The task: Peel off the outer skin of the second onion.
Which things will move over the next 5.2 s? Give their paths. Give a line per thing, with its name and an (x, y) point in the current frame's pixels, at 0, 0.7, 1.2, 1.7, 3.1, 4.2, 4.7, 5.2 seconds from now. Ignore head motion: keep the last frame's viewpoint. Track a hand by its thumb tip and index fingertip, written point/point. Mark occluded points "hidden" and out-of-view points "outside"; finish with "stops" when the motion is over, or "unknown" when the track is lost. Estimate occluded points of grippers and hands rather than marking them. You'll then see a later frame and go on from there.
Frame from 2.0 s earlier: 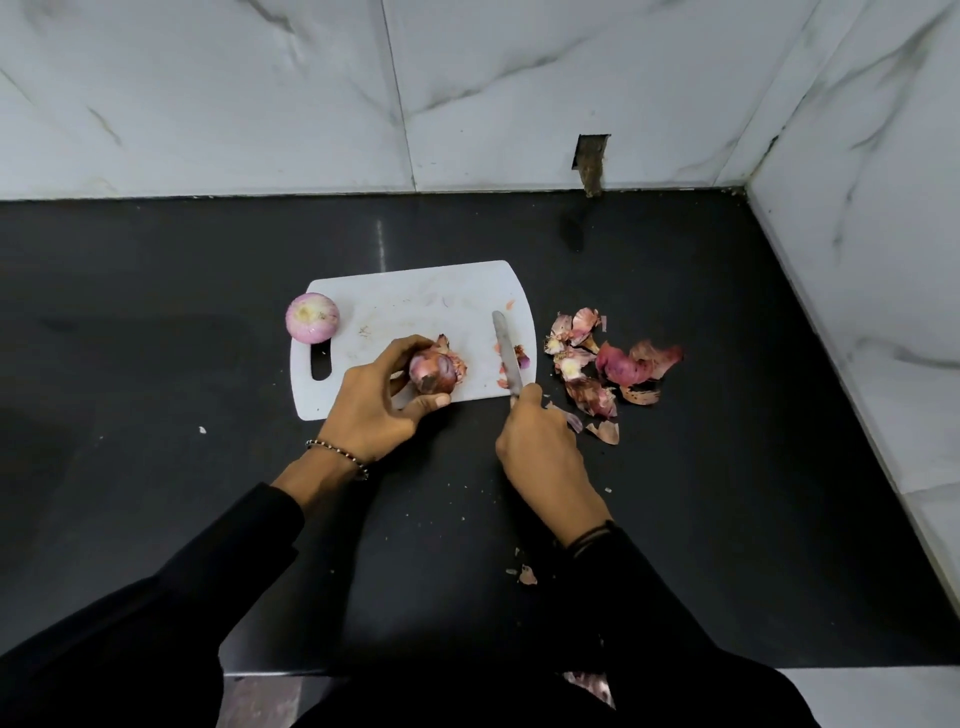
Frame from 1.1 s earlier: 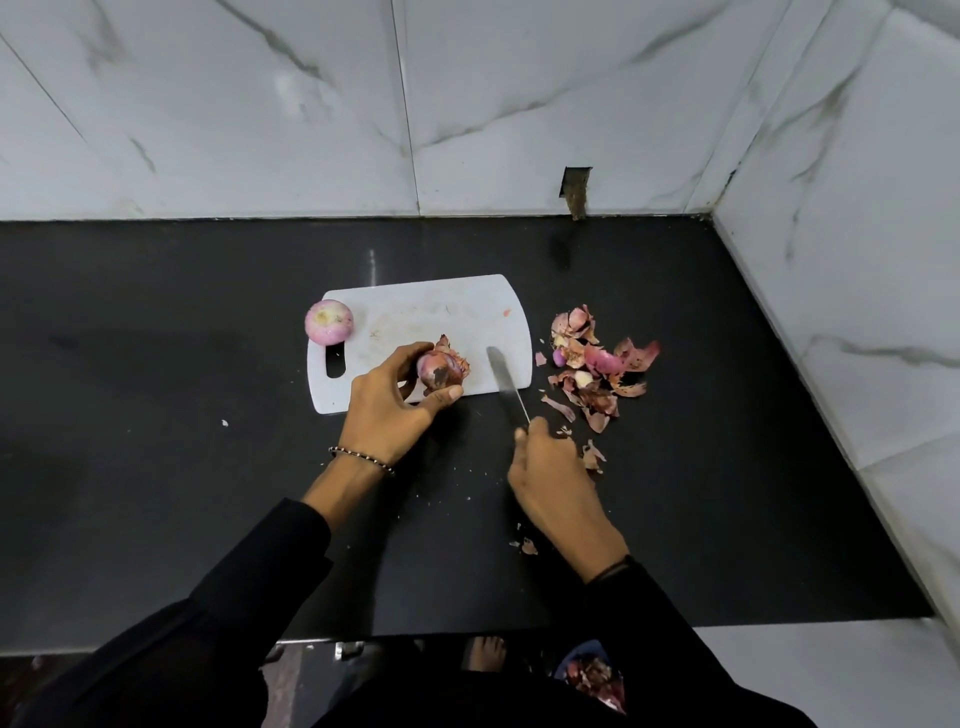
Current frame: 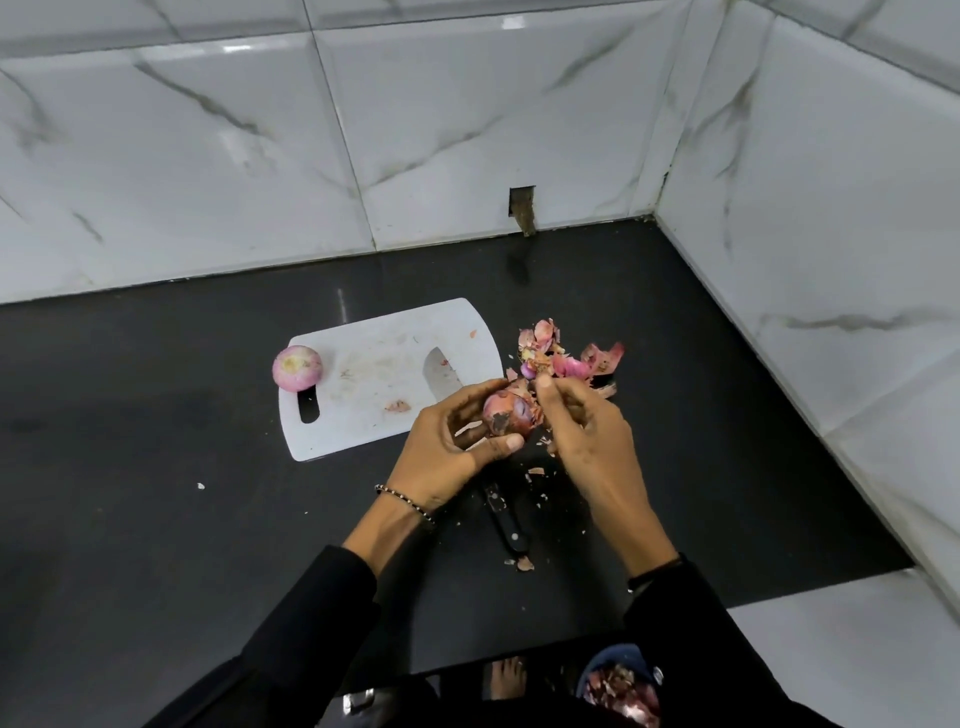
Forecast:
red onion with papery skin: (510, 411) (530, 414) (528, 417) (512, 403) (530, 396) (513, 396) (503, 398) (503, 405)
left hand: (520, 444)/(504, 385) (537, 446)/(542, 385) (541, 443)/(529, 388) (522, 396)/(515, 390) (560, 426)/(528, 372) (541, 394)/(522, 401) (497, 375)/(514, 417) (501, 378)/(525, 388)
right hand: (544, 376)/(529, 383) (553, 386)/(547, 394) (571, 396)/(568, 400) (571, 398)/(560, 399) (555, 397)/(559, 393) (556, 405)/(561, 396) (583, 394)/(595, 388) (533, 398)/(542, 366)

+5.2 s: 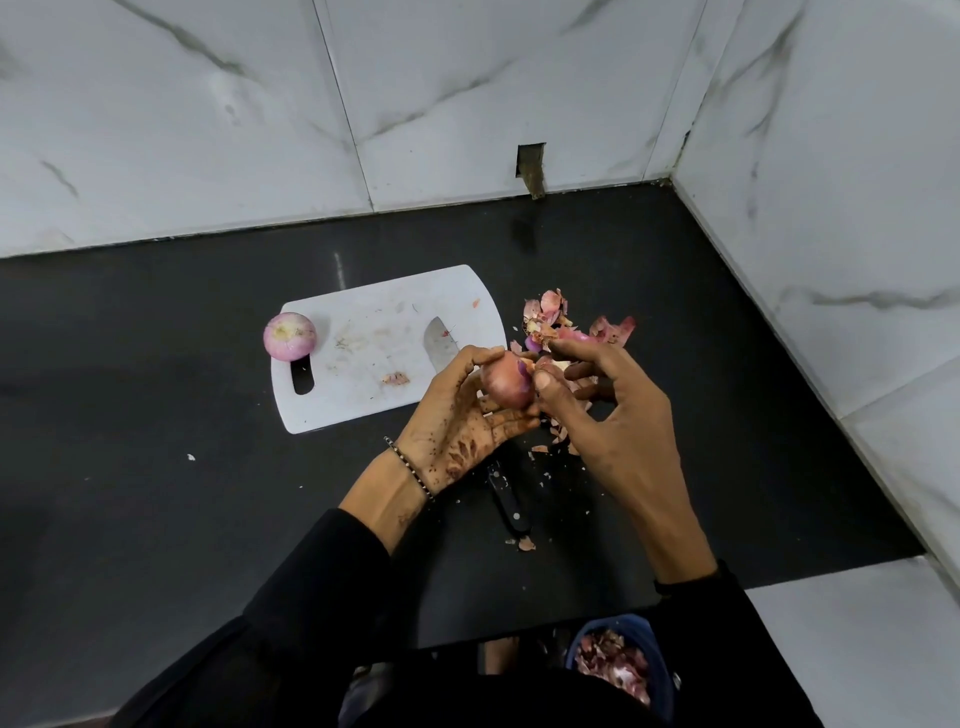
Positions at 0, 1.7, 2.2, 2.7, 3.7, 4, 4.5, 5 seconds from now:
red onion with papery skin: (509, 381) (550, 384) (549, 384) (547, 385) (538, 370) (545, 377) stops
left hand: (507, 353)/(531, 364) (533, 356)/(568, 385) unknown

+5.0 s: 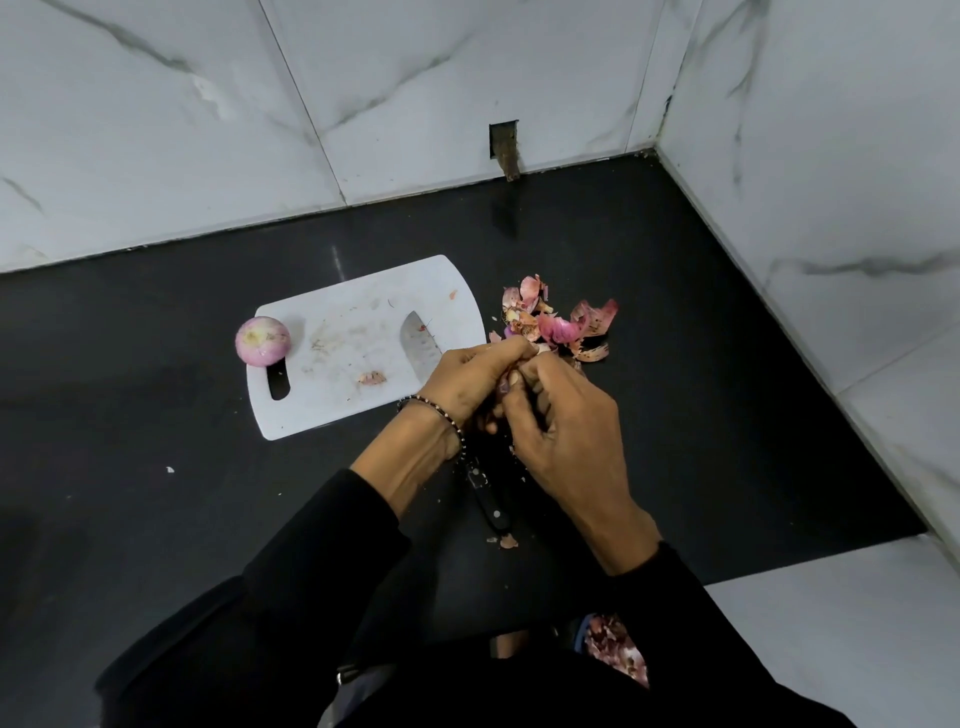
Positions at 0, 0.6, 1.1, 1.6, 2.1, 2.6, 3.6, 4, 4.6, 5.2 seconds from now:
red onion with papery skin: (513, 378) (500, 363) (507, 368) (503, 366) (487, 361) (505, 342) (501, 355) (492, 366) (505, 367) (484, 368)
left hand: (535, 347)/(523, 374) (498, 306)/(533, 373) (507, 335)/(526, 366) (512, 323)/(539, 363) (476, 316)/(518, 372) (501, 301)/(532, 327) (494, 321)/(527, 354) (482, 320)/(530, 347) (498, 323)/(529, 350) (469, 321)/(512, 362)
right hand: (516, 379)/(524, 393) (541, 358)/(546, 358) (499, 383)/(512, 340) (525, 377)/(527, 354) (561, 364)/(585, 327) (536, 353)/(528, 353) (527, 378)/(509, 378) (534, 391)/(514, 386) (562, 364)/(545, 375) (540, 353)/(520, 382)

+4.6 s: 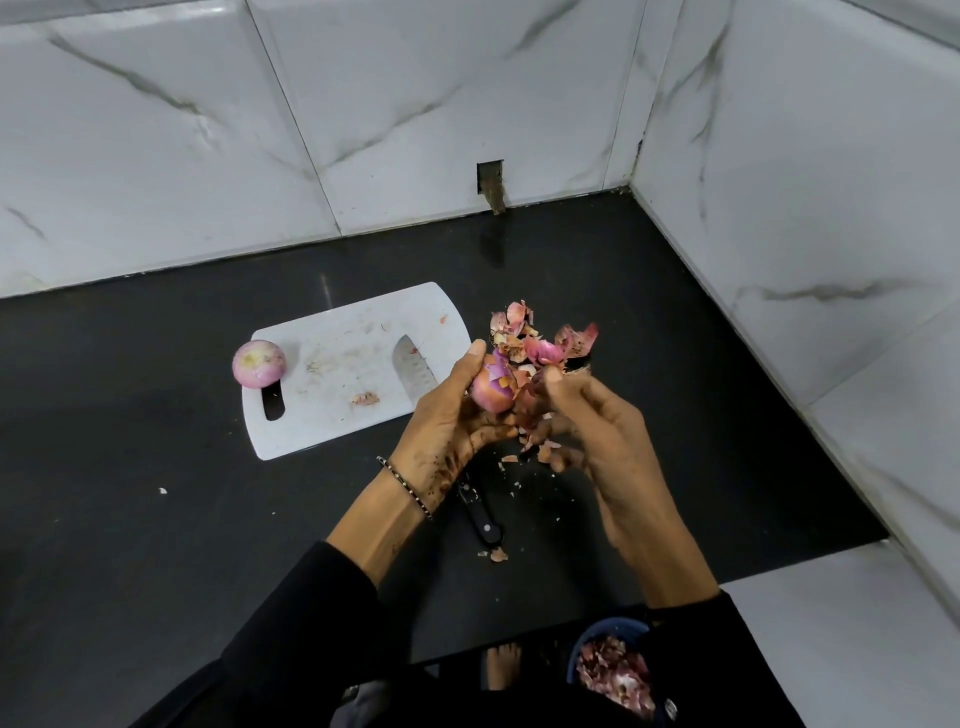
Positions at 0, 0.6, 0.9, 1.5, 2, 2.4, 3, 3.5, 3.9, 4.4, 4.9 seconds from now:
red onion with papery skin: (494, 384) (474, 386) (473, 388) (484, 413) (481, 419) (476, 415) (477, 400) (487, 394) (489, 396) stops
left hand: (487, 343)/(516, 369) (460, 342)/(500, 380) (453, 340)/(502, 395) (481, 356)/(496, 430) (480, 384)/(495, 443) (484, 384)/(500, 438) (486, 389)/(497, 417) (472, 357)/(515, 398) (475, 348)/(515, 398) (482, 353)/(523, 397) (492, 390)/(506, 384)
right hand: (546, 380)/(531, 391) (526, 370)/(508, 399) (516, 400)/(514, 408) (501, 406)/(500, 380) (494, 429)/(490, 415) (499, 431)/(496, 421) (543, 403)/(533, 395) (524, 409)/(522, 393) (513, 405)/(517, 400) (529, 414)/(520, 404) (526, 416)/(514, 415)

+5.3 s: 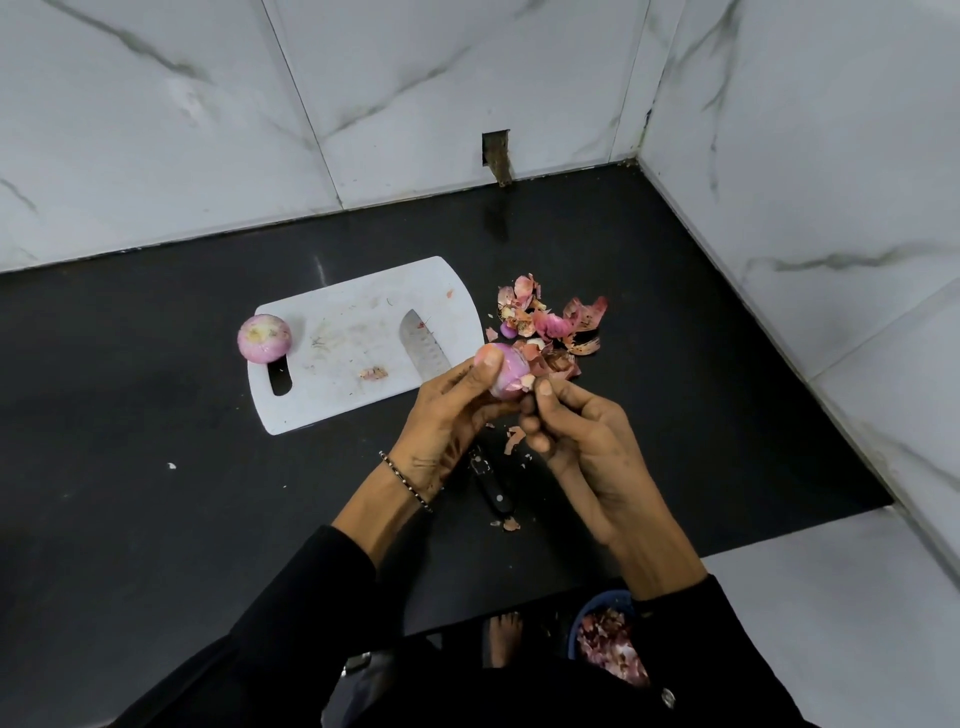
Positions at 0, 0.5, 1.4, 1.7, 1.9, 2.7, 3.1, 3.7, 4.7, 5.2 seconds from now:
red onion with papery skin: (506, 371) (498, 379) (498, 377) (494, 374) (492, 371) (492, 360) (494, 356) (503, 364) (506, 381) (513, 390)
left hand: (497, 353)/(519, 370) (492, 349)/(513, 372) (515, 361)/(521, 381) (497, 339)/(526, 358) (490, 337)/(523, 377) (487, 339)/(532, 381) (492, 337)/(523, 376) (494, 317)/(514, 360) (508, 355)/(514, 383) (525, 365)/(529, 401)
right hand: (531, 390)/(519, 391) (522, 404)/(507, 404) (522, 398)/(504, 391) (515, 405)/(497, 395) (518, 402)/(497, 391) (550, 388)/(530, 391) (559, 383)/(546, 386) (525, 392)/(520, 390) (544, 400)/(538, 397) (541, 397)/(546, 397)

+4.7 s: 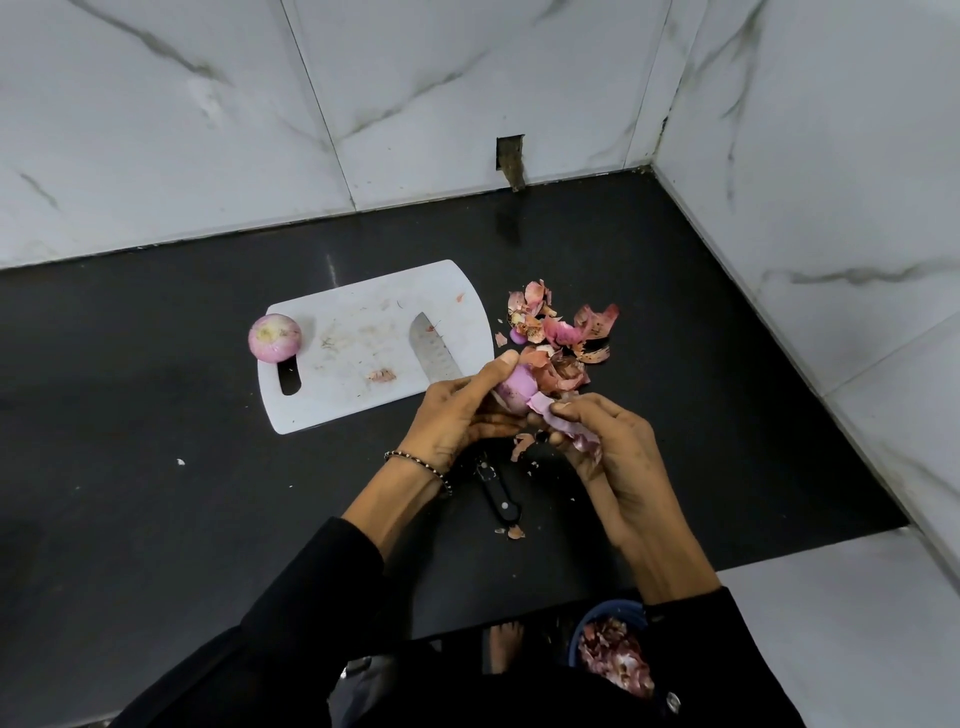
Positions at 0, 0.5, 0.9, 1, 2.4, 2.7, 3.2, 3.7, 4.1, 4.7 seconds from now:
red onion with papery skin: (514, 389) (521, 398) (495, 381) (493, 380) (521, 362) (533, 359) (544, 359) (539, 361) (536, 362) (525, 361)
left hand: (516, 363)/(522, 390) (533, 372)/(537, 408) (492, 354)/(528, 404) (487, 352)/(526, 404) (509, 342)/(549, 372) (518, 340)/(564, 370) (533, 344)/(573, 369) (523, 345)/(566, 370) (517, 343)/(560, 374) (501, 344)/(552, 369)
right hand: (552, 409)/(546, 406) (549, 406)/(554, 406) (565, 407)/(570, 409) (570, 407)/(577, 412) (517, 385)/(544, 371) (532, 382)/(573, 354) (546, 385)/(569, 370) (541, 387)/(558, 376) (528, 393)/(567, 356) (553, 383)/(557, 363)

